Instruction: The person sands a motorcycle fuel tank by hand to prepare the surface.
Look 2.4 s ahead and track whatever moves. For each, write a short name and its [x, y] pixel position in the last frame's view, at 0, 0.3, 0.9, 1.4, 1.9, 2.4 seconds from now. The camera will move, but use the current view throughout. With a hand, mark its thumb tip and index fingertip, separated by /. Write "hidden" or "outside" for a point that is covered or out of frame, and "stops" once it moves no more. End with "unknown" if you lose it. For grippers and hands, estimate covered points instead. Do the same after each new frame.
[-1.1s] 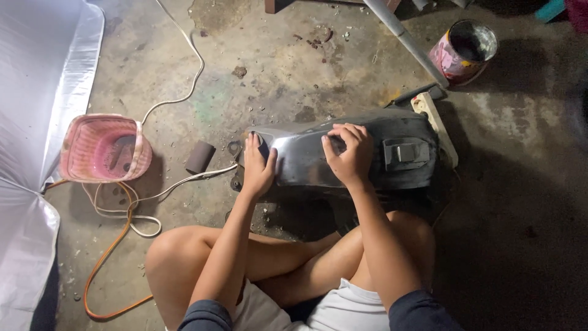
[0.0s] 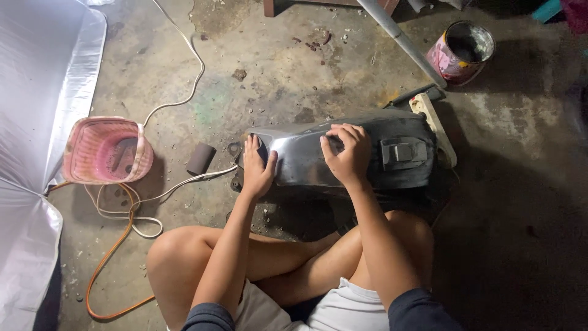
left hand: [276, 152]/[255, 134] [278, 154]/[255, 136] [294, 171]/[261, 146] [292, 168]/[262, 141] [278, 149]/[256, 131] [291, 162]/[269, 134]

